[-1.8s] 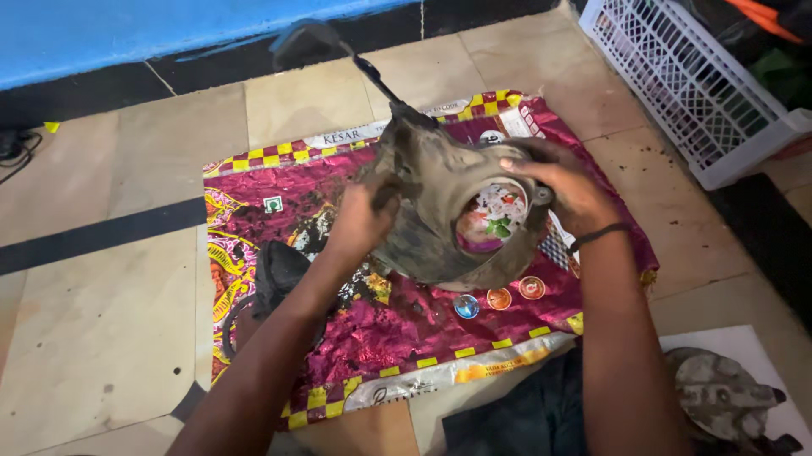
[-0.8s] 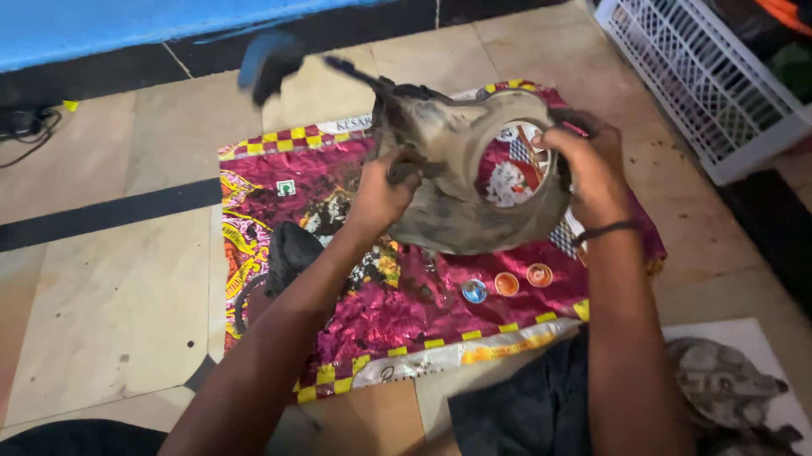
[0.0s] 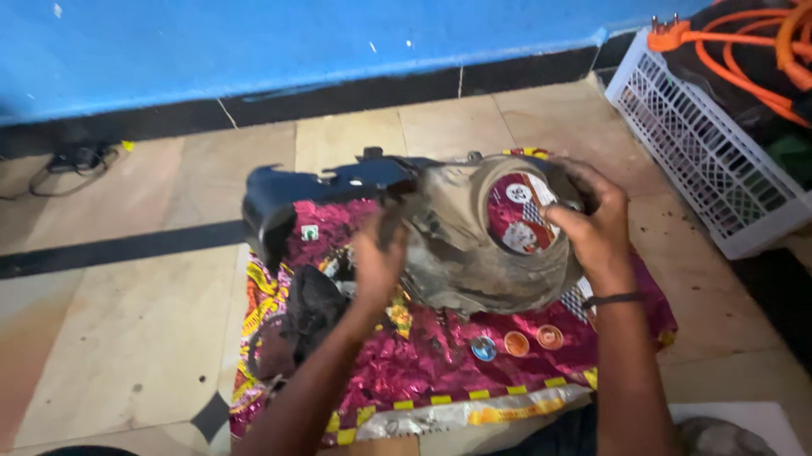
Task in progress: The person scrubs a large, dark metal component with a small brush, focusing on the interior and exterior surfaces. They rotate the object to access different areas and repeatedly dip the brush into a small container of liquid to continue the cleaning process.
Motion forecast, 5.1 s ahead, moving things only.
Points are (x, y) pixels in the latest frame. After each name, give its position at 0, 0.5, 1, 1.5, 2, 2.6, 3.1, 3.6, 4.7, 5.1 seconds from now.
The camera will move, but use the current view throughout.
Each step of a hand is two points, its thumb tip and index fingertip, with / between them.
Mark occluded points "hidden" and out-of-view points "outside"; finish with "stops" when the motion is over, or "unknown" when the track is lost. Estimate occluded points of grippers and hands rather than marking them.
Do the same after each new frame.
large dark engine cover with round opening: (450, 228) (447, 225) (441, 226) (436, 231) (434, 232) (432, 232) (434, 231) (433, 231) (443, 232) (449, 229)
small dark scrubbing brush: (390, 220) (366, 194) (355, 197) (354, 201) (381, 216) (348, 204) (354, 210) (369, 214) (397, 200) (401, 199)
left hand: (401, 228)/(403, 211) (379, 201)/(376, 191) (365, 195)/(364, 184) (370, 203)/(369, 193) (389, 212)/(387, 204) (371, 202)/(368, 195) (372, 203)/(369, 193) (383, 209)/(383, 202) (419, 218)/(411, 209) (435, 223)/(423, 209)
right hand: (549, 209)/(548, 162) (543, 205)/(546, 163) (545, 205)/(543, 169) (545, 204)/(541, 173) (543, 207)/(540, 169) (546, 206)/(542, 175) (549, 208)/(548, 179) (549, 209)/(544, 172) (550, 206)/(544, 177) (551, 203)/(547, 185)

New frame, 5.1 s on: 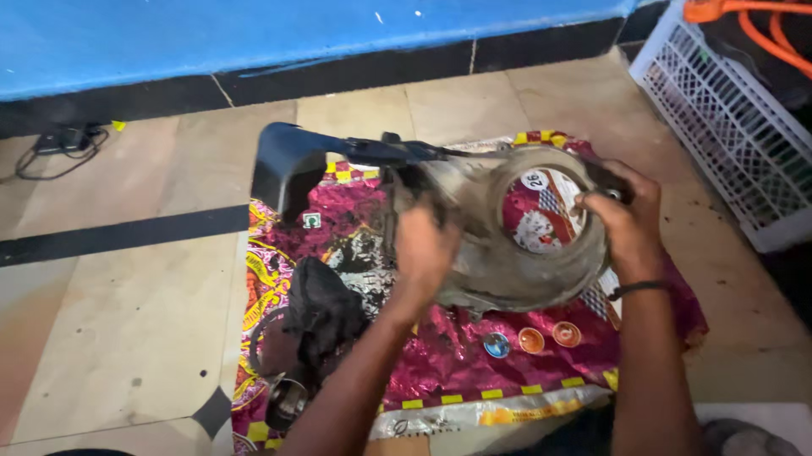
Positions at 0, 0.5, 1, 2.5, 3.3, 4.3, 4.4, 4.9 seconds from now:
large dark engine cover with round opening: (469, 222) (460, 223) (459, 227) (454, 219) (480, 222) (490, 228) (495, 225) (486, 226)
small dark scrubbing brush: (419, 190) (411, 192) (409, 194) (469, 258) (478, 185) (477, 181) (476, 194) (464, 191)
left hand: (455, 215)/(441, 200) (436, 212)/(431, 197) (440, 225)/(428, 213) (477, 257)/(477, 237) (480, 220)/(494, 184) (486, 186)/(485, 184) (484, 196)/(483, 194) (476, 194)/(477, 190)

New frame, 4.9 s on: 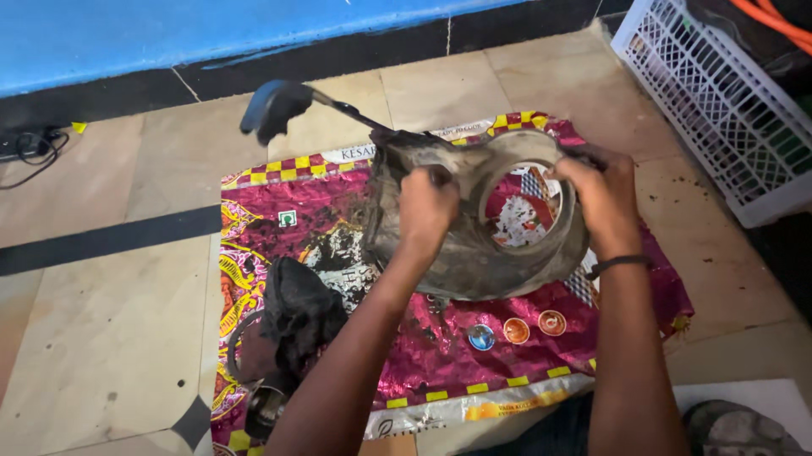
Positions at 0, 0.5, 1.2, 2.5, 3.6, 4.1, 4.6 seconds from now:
large dark engine cover with round opening: (461, 213) (467, 214) (463, 221) (481, 235) stops
small dark scrubbing brush: (438, 176) (441, 179) (488, 198) (471, 186) (483, 200) (492, 188) (505, 190)
left hand: (450, 180)/(452, 175) (449, 182)/(455, 174) (493, 196)/(504, 184) (492, 197)/(498, 183) (499, 201)/(503, 190) (502, 193)/(503, 181) (509, 192)/(513, 183)
right hand: (561, 168)/(557, 166) (568, 173)/(560, 151) (595, 236)/(588, 203) (589, 209)/(575, 197) stops

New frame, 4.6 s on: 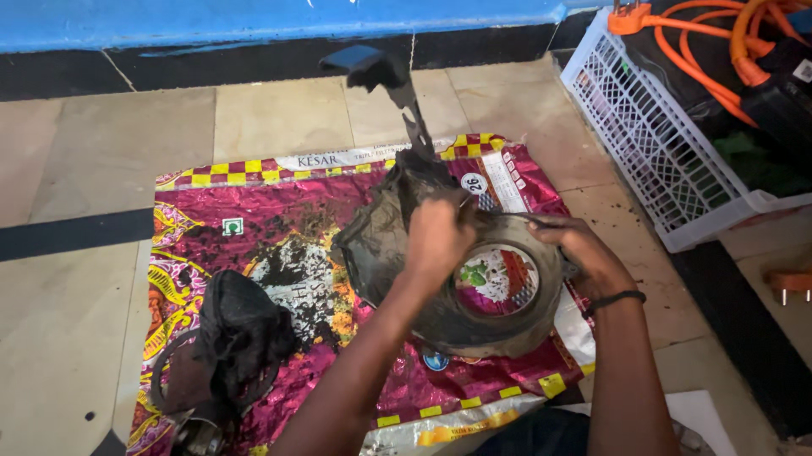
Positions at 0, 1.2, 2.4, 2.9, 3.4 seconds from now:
small dark scrubbing brush: (462, 210) (498, 205) (416, 227) (388, 236) (454, 218)
left hand: (466, 213)/(470, 204) (510, 216)/(513, 204) (437, 231)/(434, 224) (404, 236)/(401, 226) (459, 218)/(467, 207)
right hand: (535, 234)/(521, 223) (543, 214)/(528, 219) (533, 208)/(515, 229) (523, 217)/(511, 235) (524, 226)/(511, 239)

